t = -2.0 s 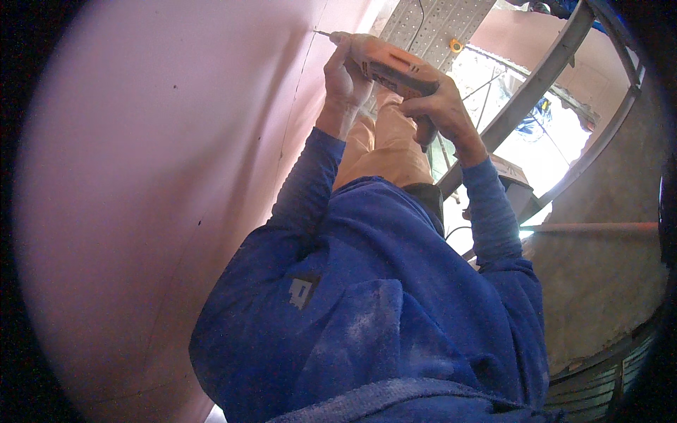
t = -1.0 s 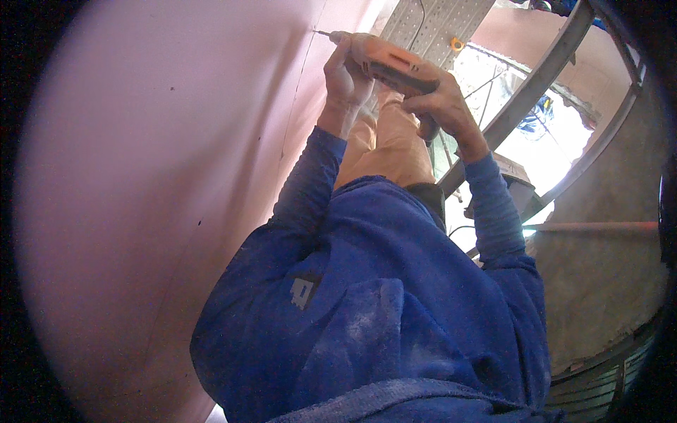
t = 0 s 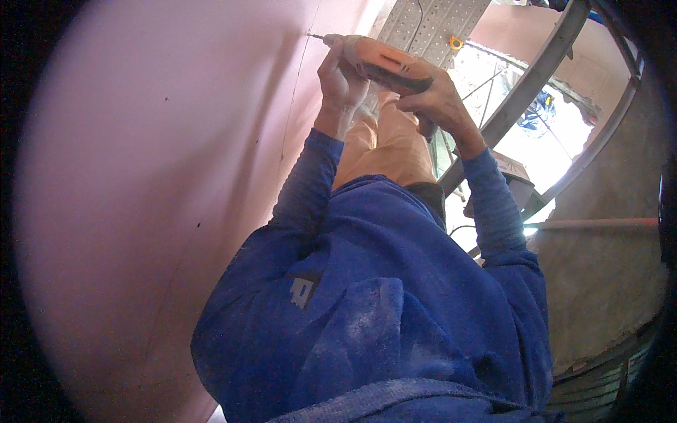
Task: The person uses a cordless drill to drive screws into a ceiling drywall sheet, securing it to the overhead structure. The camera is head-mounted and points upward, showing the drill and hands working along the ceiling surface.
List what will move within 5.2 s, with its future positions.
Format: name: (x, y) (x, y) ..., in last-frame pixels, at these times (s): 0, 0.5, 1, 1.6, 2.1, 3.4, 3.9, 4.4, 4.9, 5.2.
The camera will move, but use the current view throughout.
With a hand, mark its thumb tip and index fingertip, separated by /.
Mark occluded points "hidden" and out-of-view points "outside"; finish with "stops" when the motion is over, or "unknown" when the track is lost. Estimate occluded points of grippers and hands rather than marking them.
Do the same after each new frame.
orange power drill: (387, 66) (378, 64) (403, 69) (406, 73) (413, 67) (393, 89) stops
left hand: (333, 40)/(350, 38) (326, 39)/(343, 33) (316, 38)/(331, 36) (307, 31)/(314, 29) (304, 31)/(312, 29) (318, 40)/(326, 36) (320, 40)/(329, 37) (318, 39)/(328, 38) stops
right hand: (404, 104)/(397, 71) (397, 103)/(392, 72) (410, 111)/(412, 82) (413, 115)/(415, 83) (420, 115)/(421, 81) (407, 135)/(404, 91) (408, 132)/(406, 91) (406, 129)/(406, 83) (403, 127)/(404, 79) (402, 127)/(401, 86)

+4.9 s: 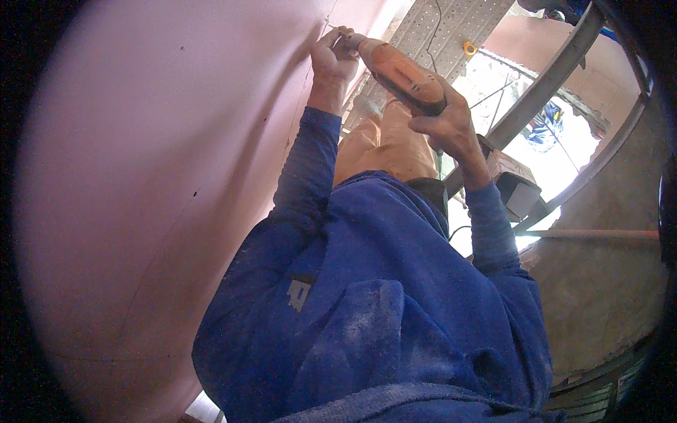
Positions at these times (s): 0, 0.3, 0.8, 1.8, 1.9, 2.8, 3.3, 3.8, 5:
orange power drill: (404, 78) (405, 77) (408, 74) (403, 72) (403, 72) (414, 71) stops
left hand: (334, 30)/(343, 28) (334, 29)/(342, 27) (330, 26)/(341, 24) (331, 26)/(339, 24) (331, 25)/(339, 23) (377, 41)/(391, 40) stops
right hand: (415, 119)/(419, 73) (414, 119)/(415, 80) (414, 115)/(412, 87) (410, 113)/(412, 87) (410, 111)/(411, 85) (418, 103)/(415, 63) (420, 99)/(416, 59) (419, 101)/(414, 64) (419, 102)/(413, 64)

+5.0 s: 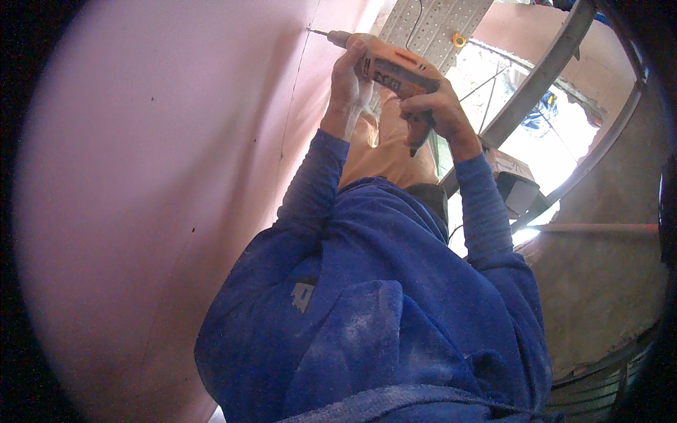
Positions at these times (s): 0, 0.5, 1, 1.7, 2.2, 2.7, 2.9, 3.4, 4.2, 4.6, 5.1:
orange power drill: (397, 69) (391, 67) (421, 61) (435, 62) (472, 76) (417, 114) (414, 115) (415, 106) (424, 107) (430, 108) (421, 110)
small dark drywall screw: hidden hidden hidden hidden hidden hidden (328, 35) (333, 40) (335, 62) stops
left hand: (354, 42)/(369, 38) (347, 41)/(365, 37) (326, 32)/(340, 34) (314, 18)/(325, 16) (384, 69)/(385, 61) (333, 52)/(337, 48) (325, 41)/(332, 37) (324, 42)/(331, 35) (329, 61)/(335, 58) (331, 65)/(337, 66) (332, 63)/(334, 70)
right hand: (408, 105)/(400, 65) (402, 104)/(392, 61) (425, 108)/(425, 78) (436, 113)/(433, 84) (458, 131)/(463, 98) (414, 165)/(421, 123) (414, 170)/(421, 124) (424, 159)/(421, 123) (445, 154)/(440, 119) (456, 157)/(448, 123) (450, 161)/(437, 103)

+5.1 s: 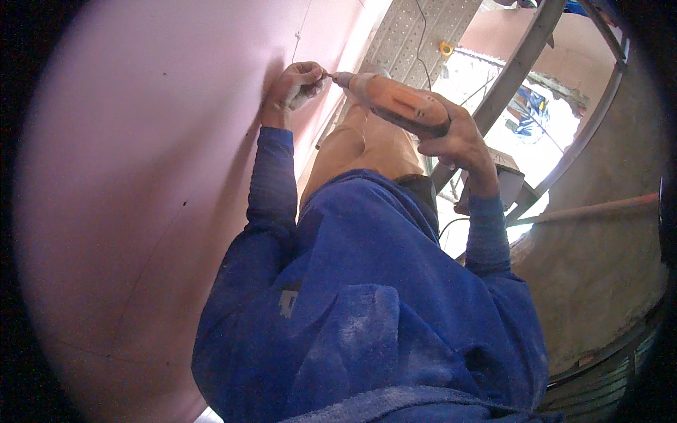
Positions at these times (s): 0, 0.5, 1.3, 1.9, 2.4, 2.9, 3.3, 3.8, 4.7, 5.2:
orange power drill: (399, 105) (393, 107) (373, 84) (374, 83) (373, 83) (367, 82) (369, 81) (369, 81) (367, 88) (397, 47)
small dark drywall screw: (324, 74) (322, 75) (302, 44) (301, 44) (300, 45) (300, 44) (300, 44) (300, 45) hidden hidden
left hand: (321, 70)/(323, 76) (320, 67)/(323, 76) (302, 44)/(315, 42) (300, 44)/(313, 41) (322, 55)/(343, 49) (318, 56)/(334, 48) (317, 55)/(335, 47) (320, 56)/(338, 47) (327, 64)/(348, 59) (463, 122)/(467, 111)
right hand: (428, 149)/(414, 98) (420, 148)/(408, 97) (381, 121)/(380, 94) (383, 122)/(378, 85) (381, 120)/(377, 85) (375, 120)/(372, 89) (377, 119)/(374, 87) (377, 116)/(378, 94) (376, 127)/(379, 89) (390, 110)/(400, 89)

